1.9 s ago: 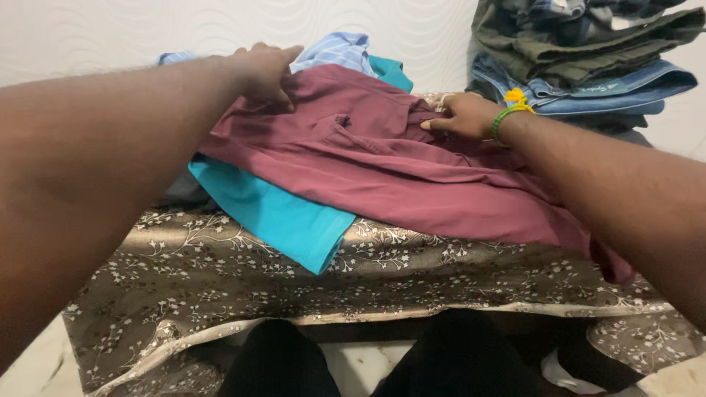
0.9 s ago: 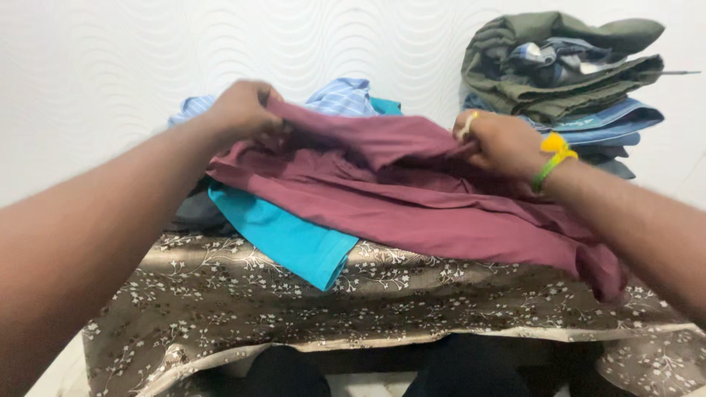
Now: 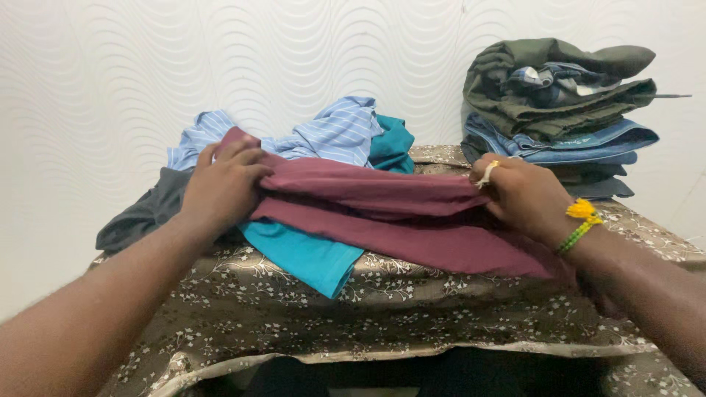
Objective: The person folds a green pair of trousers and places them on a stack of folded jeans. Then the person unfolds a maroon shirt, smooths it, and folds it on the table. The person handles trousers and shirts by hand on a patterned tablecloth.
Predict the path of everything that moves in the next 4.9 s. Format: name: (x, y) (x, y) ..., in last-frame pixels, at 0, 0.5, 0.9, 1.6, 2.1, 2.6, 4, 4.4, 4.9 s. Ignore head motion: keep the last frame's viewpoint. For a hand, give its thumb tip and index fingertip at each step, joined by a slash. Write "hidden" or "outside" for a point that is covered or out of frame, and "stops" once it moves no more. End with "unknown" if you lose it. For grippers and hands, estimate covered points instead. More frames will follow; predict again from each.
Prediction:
maroon shirt: (386, 212) (379, 216) (396, 224) (403, 222) (410, 225) (402, 221) (397, 224) (422, 221) (410, 232)
left hand: (259, 188)/(270, 172) (243, 196)/(230, 163) (346, 194)/(338, 169) (343, 218)/(330, 180) (367, 195)/(364, 170) (321, 196)/(296, 166) (250, 180)/(216, 181) (240, 183)/(214, 189) (233, 177)/(214, 182)
right hand: (480, 208)/(473, 185) (501, 244)/(484, 227) (513, 256)/(501, 228) (594, 280)/(597, 272) (368, 195)/(365, 176) (381, 221)/(401, 192) (420, 208)/(435, 177) (328, 246)/(322, 202) (458, 97)/(448, 66)

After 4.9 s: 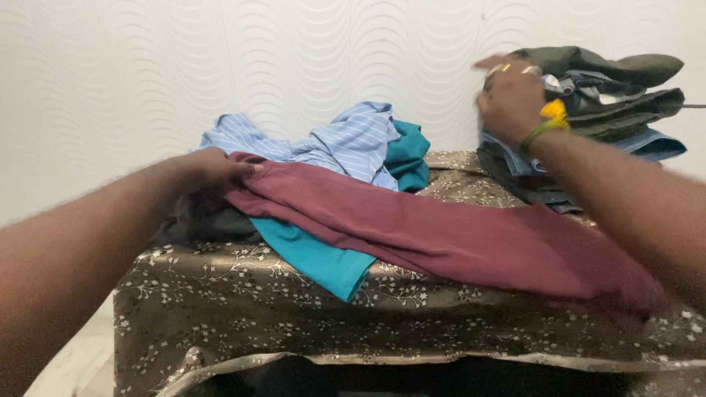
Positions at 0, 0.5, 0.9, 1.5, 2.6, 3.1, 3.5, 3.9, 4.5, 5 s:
maroon shirt: (430, 234) (441, 231) (432, 226) (428, 227) (399, 217) (516, 218) (505, 223) (454, 203) (438, 211) (426, 207)
olive green trousers: (579, 94) (566, 89) (569, 95) (595, 87) stops
left hand: (259, 171)/(240, 175) (270, 175)/(244, 169) (270, 181)/(244, 169) (265, 178)/(236, 183) (373, 39)/(374, 61) (422, 229)/(425, 162) (400, 208)/(430, 187) (341, 197)/(375, 172) (327, 215)/(369, 179) (359, 210)/(361, 185)
right hand: (487, 99)/(479, 67) (582, 61)/(599, 56) (536, 94)/(567, 66) (334, 204)/(338, 171) (377, 111)/(385, 108) (584, 174)/(556, 170) (526, 197)/(531, 191) (481, 183)/(499, 181) (500, 130)/(556, 66) (415, 218)/(425, 187)

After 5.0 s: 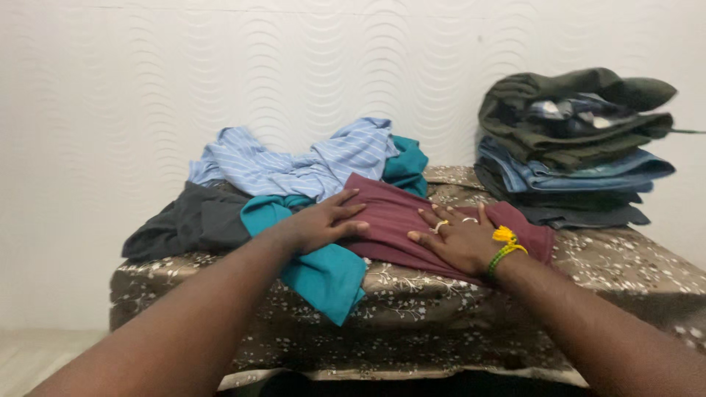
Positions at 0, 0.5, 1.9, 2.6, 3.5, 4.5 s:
maroon shirt: (425, 229) (435, 234) (450, 222) (464, 241) (456, 218) (455, 172)
left hand: (359, 231)/(361, 206) (347, 195)/(340, 197) (458, 185)/(446, 180) (449, 249)/(436, 212) (421, 179)/(439, 193) (377, 209)/(372, 201)
right hand: (414, 241)/(423, 209) (441, 238)/(458, 217) (492, 154)/(432, 166) (490, 221)/(486, 211) (494, 198)/(470, 208) (459, 187)/(459, 188)

